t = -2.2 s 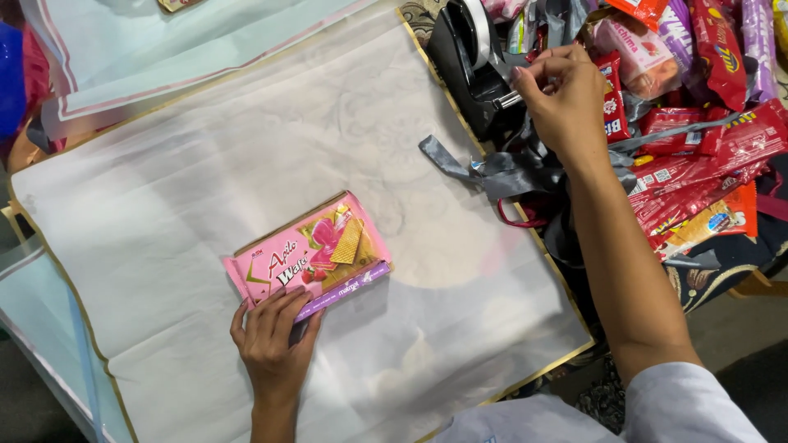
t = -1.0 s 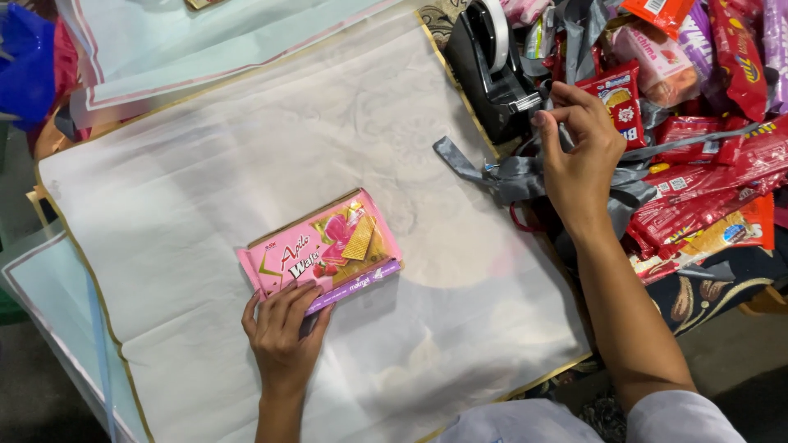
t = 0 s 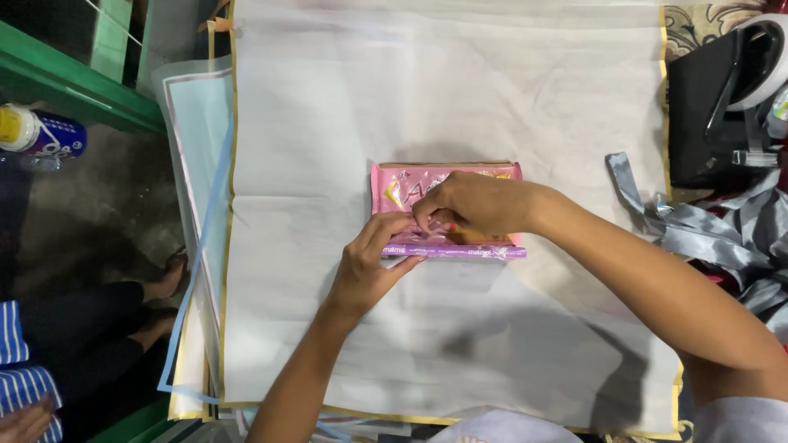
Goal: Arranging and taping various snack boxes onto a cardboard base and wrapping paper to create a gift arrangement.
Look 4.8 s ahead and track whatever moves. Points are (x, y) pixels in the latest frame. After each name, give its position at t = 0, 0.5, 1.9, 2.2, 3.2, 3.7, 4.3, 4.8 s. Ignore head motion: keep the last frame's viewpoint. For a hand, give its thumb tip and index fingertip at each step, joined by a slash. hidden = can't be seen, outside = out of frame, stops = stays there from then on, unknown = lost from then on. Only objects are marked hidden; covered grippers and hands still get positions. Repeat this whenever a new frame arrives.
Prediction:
left hand: (422, 255)/(413, 223) (420, 255)/(404, 232) (421, 256)/(415, 249) stops
right hand: (434, 228)/(441, 238) (422, 229)/(431, 240) (423, 238)/(430, 224) (427, 242)/(416, 191) (429, 240)/(416, 202) (483, 268)/(485, 242) (489, 263)/(491, 253) (486, 263)/(492, 250)

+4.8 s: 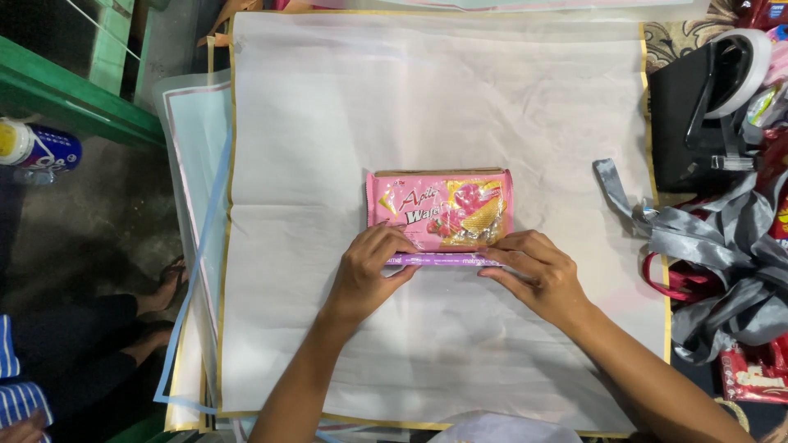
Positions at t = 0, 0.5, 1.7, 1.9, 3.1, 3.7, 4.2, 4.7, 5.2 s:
left hand: (419, 261)/(415, 254) (418, 267)/(417, 250) (405, 268)/(409, 236) (403, 273)/(404, 236) (404, 268)/(404, 253) (402, 283)/(402, 239) (399, 270)/(398, 227) (468, 276)/(460, 217) (425, 279)/(437, 241)
right hand: (479, 268)/(484, 255) (478, 273)/(484, 248) (478, 273)/(481, 247) (479, 277)/(481, 246) (482, 271)/(481, 243) (482, 275)/(482, 255) (487, 276)/(477, 243) (517, 278)/(512, 237) (507, 276)/(499, 243)

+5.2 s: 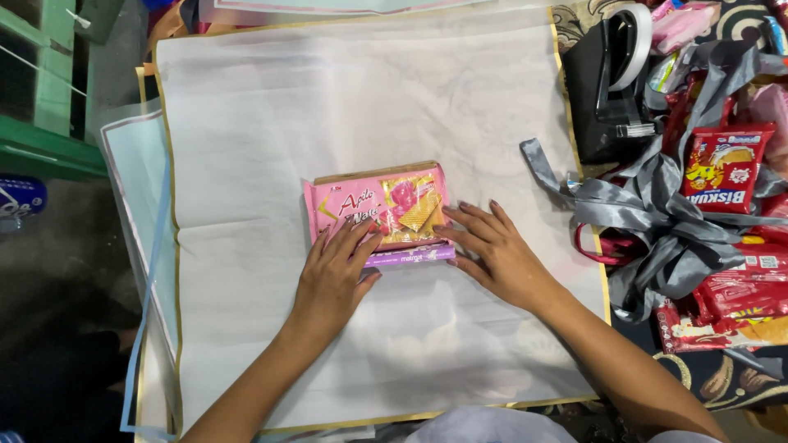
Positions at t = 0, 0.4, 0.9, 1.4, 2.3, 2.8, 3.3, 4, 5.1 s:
purple Matmat snack pack: hidden hidden hidden outside outside outside outside (590, 146) (350, 156)
left hand: (375, 275)/(379, 237) (372, 262)/(380, 239) (437, 273)/(410, 206) (662, 253)/(677, 192) (770, 199)/outside (787, 195)/outside outside (579, 97)/(597, 107) (317, 165)/(293, 142)
right hand: (447, 261)/(436, 232) (450, 260)/(439, 232) (462, 260)/(452, 224) (713, 209)/(708, 179) outside outside outside (627, 209)/(650, 193) (403, 165)/(405, 164)

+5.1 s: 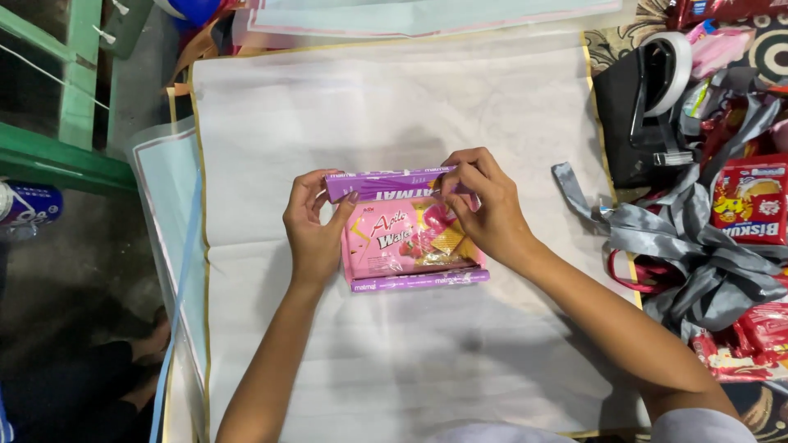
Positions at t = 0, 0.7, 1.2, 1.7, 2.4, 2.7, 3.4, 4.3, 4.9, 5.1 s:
purple Matmat snack pack: (389, 185) (400, 187) (399, 188) (402, 187) (406, 188) stops
left hand: (357, 193)/(334, 171) (363, 202)/(347, 187) (387, 233)/(349, 166) (389, 238)/(363, 172) (386, 238)/(367, 185) stops
right hand: (444, 195)/(447, 195) (445, 192)/(440, 197) (446, 193)/(439, 199) (459, 197)/(441, 199) (445, 211)/(444, 176) (446, 215)/(452, 181) (446, 216)/(455, 183) (447, 216)/(455, 182) (425, 301)/(400, 255) (428, 288)/(401, 255)

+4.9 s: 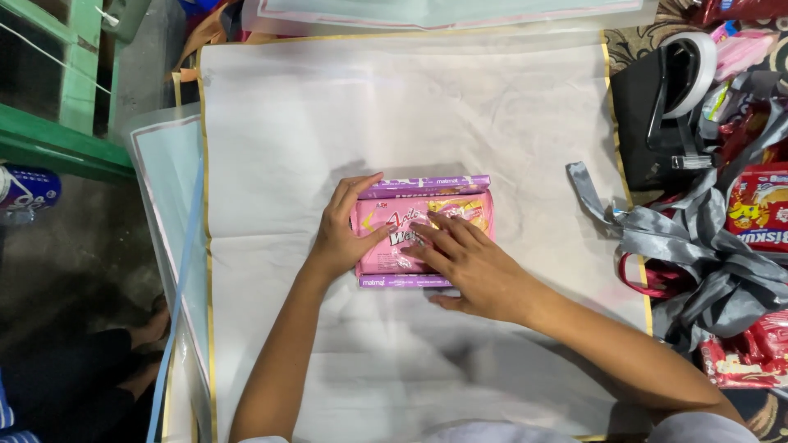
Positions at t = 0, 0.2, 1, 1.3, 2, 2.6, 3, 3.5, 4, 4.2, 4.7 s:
right hand: (433, 300)/(410, 252) (437, 286)/(411, 252) (437, 277)/(409, 253) (436, 281)/(409, 253) (462, 209)/(478, 163) (459, 215)/(469, 175) (526, 172)/(532, 133) (707, 117)/(702, 117) (690, 125)/(679, 136) (689, 121)/(678, 137) (700, 123)/(692, 133)

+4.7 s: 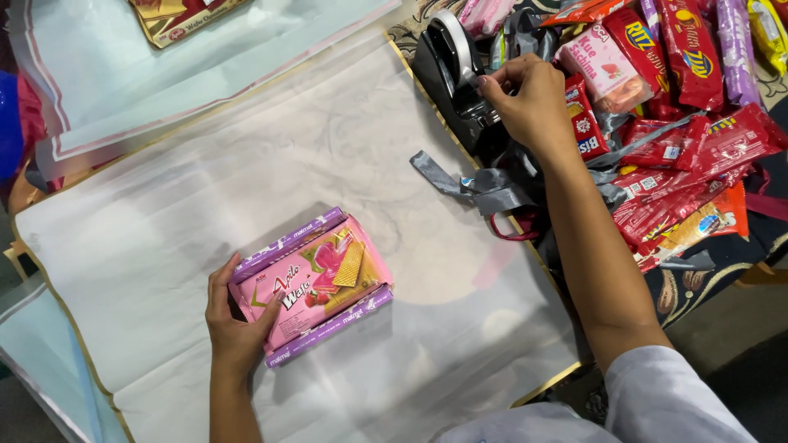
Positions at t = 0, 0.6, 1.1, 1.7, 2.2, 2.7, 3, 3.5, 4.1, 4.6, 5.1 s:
piece of clear tape: (475, 81) (505, 115) (512, 133) (510, 135) (514, 130) (509, 129) (508, 128) (506, 128) (506, 129) (505, 139) (373, 237)
right hand: (484, 80)/(486, 88) (521, 127)/(522, 140) (507, 147)/(511, 158) (512, 144)/(516, 156) (516, 127)/(512, 142) (508, 133)/(517, 147) (508, 131)/(518, 147) (505, 129)/(514, 142) (509, 132)/(517, 143) (511, 129)/(519, 144) (372, 231)/(365, 231)

